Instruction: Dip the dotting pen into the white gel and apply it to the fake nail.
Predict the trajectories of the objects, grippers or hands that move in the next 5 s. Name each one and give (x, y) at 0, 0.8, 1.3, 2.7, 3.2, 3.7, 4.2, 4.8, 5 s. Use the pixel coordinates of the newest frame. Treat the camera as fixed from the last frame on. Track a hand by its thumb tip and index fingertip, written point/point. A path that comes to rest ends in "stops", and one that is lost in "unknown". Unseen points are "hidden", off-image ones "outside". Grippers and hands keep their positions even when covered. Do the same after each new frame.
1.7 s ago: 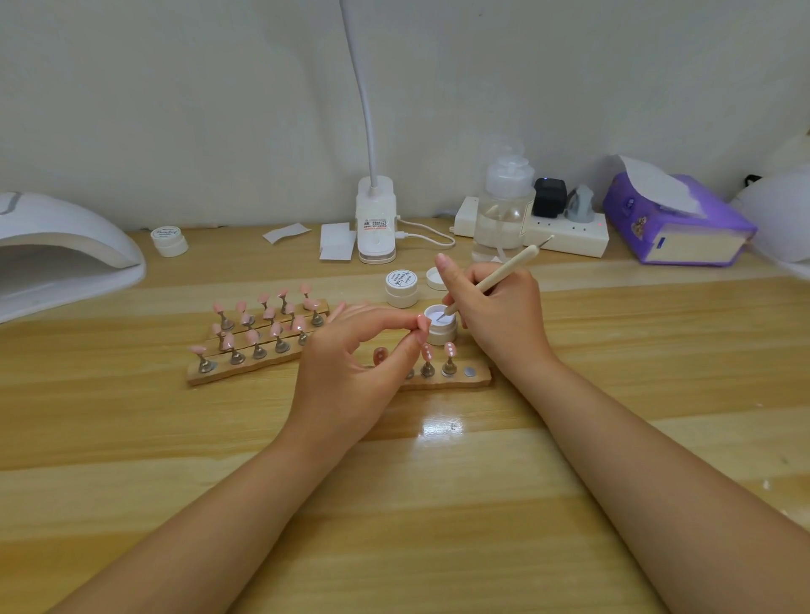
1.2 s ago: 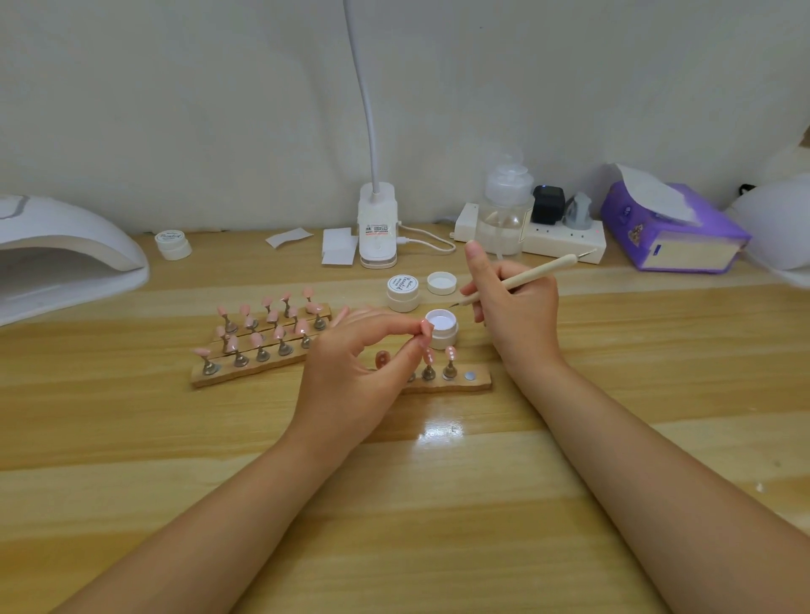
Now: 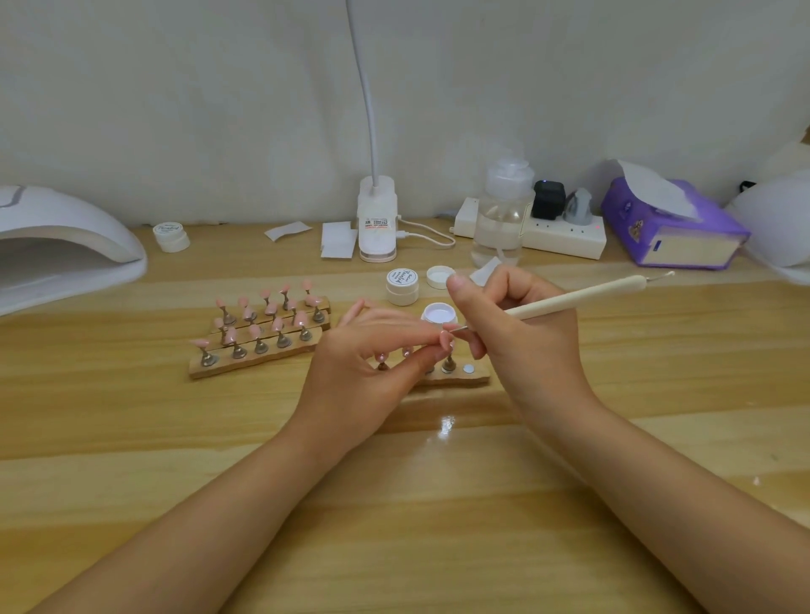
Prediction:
cream dotting pen: (566, 301) (558, 302) (559, 303) (581, 298) (516, 265) (496, 275) (493, 274) (548, 266) (580, 253)
pink fake nail on metal stand: (445, 338) (445, 341) (446, 342) (442, 336) (433, 323) (426, 318) (427, 319) (431, 322) (433, 323)
left hand: (452, 350)/(461, 323) (452, 348)/(460, 305) (455, 349)/(460, 306) (455, 340)/(460, 317) (443, 329)/(447, 325) (438, 319)/(443, 307) (437, 320)/(441, 305) (447, 325)/(447, 323) (445, 329)/(448, 325)
right hand: (445, 275)/(488, 324) (445, 289)/(480, 326) (445, 292)/(480, 326) (480, 250)/(506, 288) (436, 240)/(471, 277) (440, 271)/(466, 300) (438, 276)/(463, 301) (475, 230)/(495, 277) (488, 201)/(508, 259)

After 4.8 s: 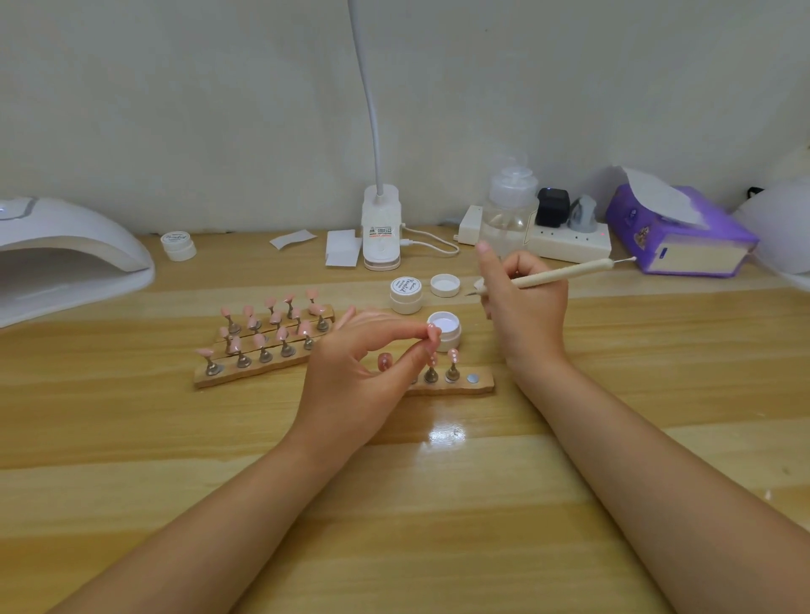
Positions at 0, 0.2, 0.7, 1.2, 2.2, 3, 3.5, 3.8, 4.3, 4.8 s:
cream dotting pen: (552, 276) (583, 264) (558, 306) (552, 306) (551, 307) (569, 307) (553, 283) (516, 283) (507, 290) (508, 290)
left hand: (450, 336)/(450, 333) (448, 340)/(451, 336) (452, 342)/(455, 321) (450, 346)/(455, 330) (452, 348)/(454, 325) (451, 343)/(455, 333) (445, 339)/(449, 332) (447, 330)/(446, 319) (442, 331)/(443, 306) (441, 331)/(444, 308)
right hand: (478, 239)/(499, 287) (490, 212)/(511, 269) (435, 286)/(483, 329) (441, 301)/(482, 331) (442, 303)/(477, 333) (458, 263)/(495, 316) (458, 254)/(487, 282) (433, 267)/(475, 299) (443, 285)/(472, 312) (444, 282)/(473, 311)

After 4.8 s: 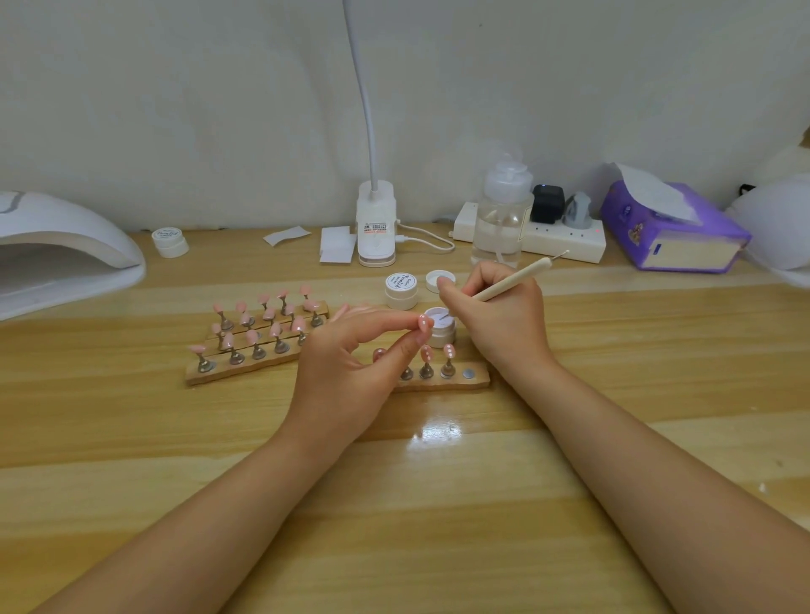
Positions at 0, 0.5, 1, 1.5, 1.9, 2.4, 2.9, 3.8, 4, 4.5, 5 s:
cream dotting pen: (504, 285) (530, 286) (575, 322) (554, 310) (548, 311) (547, 311) (548, 312) (588, 322) (522, 354) (526, 359) (557, 370)
pink fake nail on metal stand: (424, 324) (427, 326) (431, 329) (433, 331) (433, 333) (433, 333) (433, 331) (432, 330) (430, 327) (435, 320) (475, 344)
left hand: (437, 325)/(439, 302) (444, 326)/(448, 320) (438, 334)/(442, 323) (442, 335)/(449, 300) (440, 337)/(451, 319) (442, 337)/(443, 298) (441, 339)/(453, 317) (448, 338)/(444, 320) (446, 336)/(443, 309) (447, 342)/(451, 311) (451, 377)/(439, 299)
right hand: (440, 277)/(469, 306) (454, 254)/(475, 291) (466, 274)/(485, 312) (446, 280)/(477, 332) (441, 286)/(468, 332) (439, 292)/(470, 331) (440, 295)/(468, 333) (514, 236)/(473, 293) (420, 330)/(461, 304) (423, 322)/(464, 299) (464, 350)/(499, 327)

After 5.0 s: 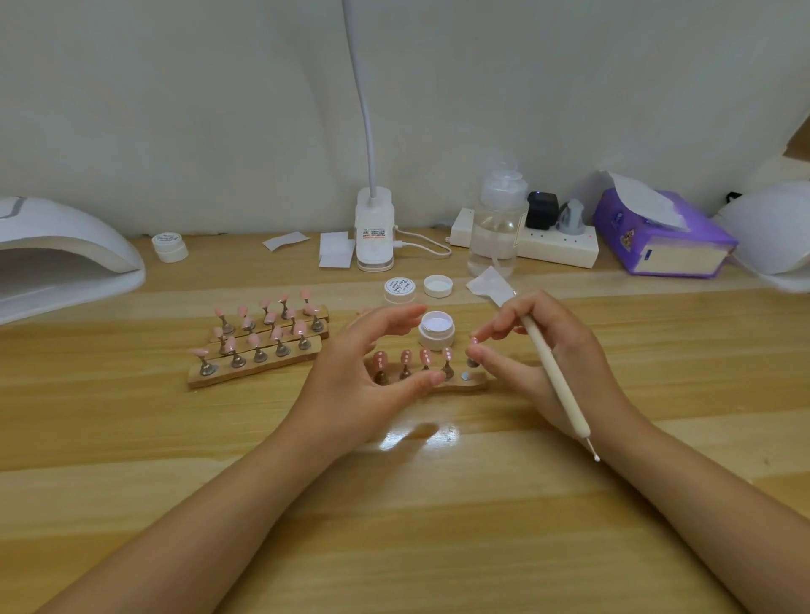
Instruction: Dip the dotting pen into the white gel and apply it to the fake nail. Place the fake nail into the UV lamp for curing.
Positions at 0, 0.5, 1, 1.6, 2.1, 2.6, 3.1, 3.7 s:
cream dotting pen: (553, 371) (541, 379) (582, 359) (516, 375) (511, 369) stops
pink fake nail on metal stand: (473, 347) (466, 360) (467, 354) (465, 335) (498, 310) (779, 228) outside outside
wooden nail holder strip: (428, 382) (426, 381) (427, 376) (426, 360) (457, 337) (739, 259) (788, 275) outside
left hand: (450, 378)/(438, 303) (433, 387)/(421, 301) (430, 385)/(421, 304) (430, 372)/(415, 294) (465, 351)/(441, 265) (751, 269)/(706, 220) (788, 286)/(786, 222) (776, 263)/(724, 189)
right hand: (463, 352)/(497, 330) (455, 364)/(487, 344) (519, 310)/(503, 311) (519, 367)/(490, 345) (552, 308)/(516, 291) outside/(788, 251) outside outside

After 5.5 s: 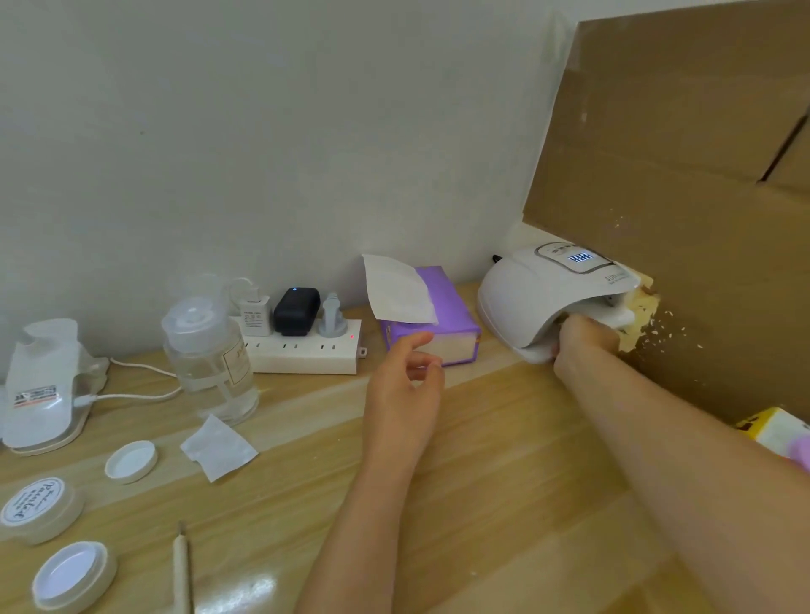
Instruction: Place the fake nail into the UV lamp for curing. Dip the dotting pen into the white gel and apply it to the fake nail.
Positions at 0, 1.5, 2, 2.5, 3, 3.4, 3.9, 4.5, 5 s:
cream dotting pen: (181, 592) (181, 592) (181, 592) (181, 592) (181, 592) (181, 592) (181, 592) (175, 565) (252, 479)
left hand: (436, 356)/(438, 331) (413, 369)/(423, 344) (384, 252)/(414, 231) outside outside outside unknown
right hand: (581, 327)/(577, 323) (525, 281)/(520, 258) (380, 384)/(394, 443) (154, 519)/(198, 575) (138, 557)/(185, 605) (164, 532)/(188, 610) (157, 536)/(205, 582) (130, 566)/outside (172, 477)/(210, 491)

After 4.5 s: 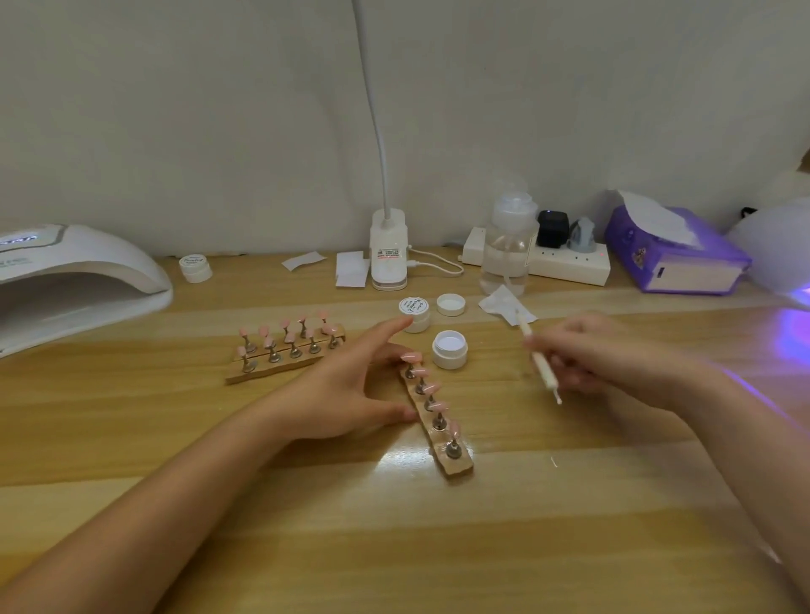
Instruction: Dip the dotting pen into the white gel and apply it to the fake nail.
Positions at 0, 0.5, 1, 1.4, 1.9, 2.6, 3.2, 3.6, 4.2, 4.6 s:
cream dotting pen: (535, 348) (605, 300) (601, 308) (565, 288) (506, 292) (506, 301) (504, 301) (512, 296) (545, 265) (545, 344)
wooden nail holder strip: (435, 418) (467, 400) (468, 387) stops
pink fake nail on metal stand: (411, 361) (419, 378) (422, 375) (422, 371) (423, 369) (424, 371) (425, 371) (425, 371) (419, 364) (432, 360)
left hand: (419, 414)/(424, 309) (453, 412)/(426, 394) (441, 398)/(437, 388) (442, 390)/(431, 383) (441, 389)/(430, 384) (442, 389)/(430, 384) (442, 389)/(430, 386) (441, 389)/(429, 386) (430, 372)/(431, 374) (441, 382)/(452, 357)
right hand: (512, 339)/(532, 375) (560, 284)/(583, 298) (551, 286)/(546, 300) (502, 275)/(511, 291) (451, 294)/(475, 301) (451, 313)/(474, 316) (449, 312)/(474, 316) (460, 298)/(488, 305) (472, 248)/(501, 270) (469, 299)/(464, 308)

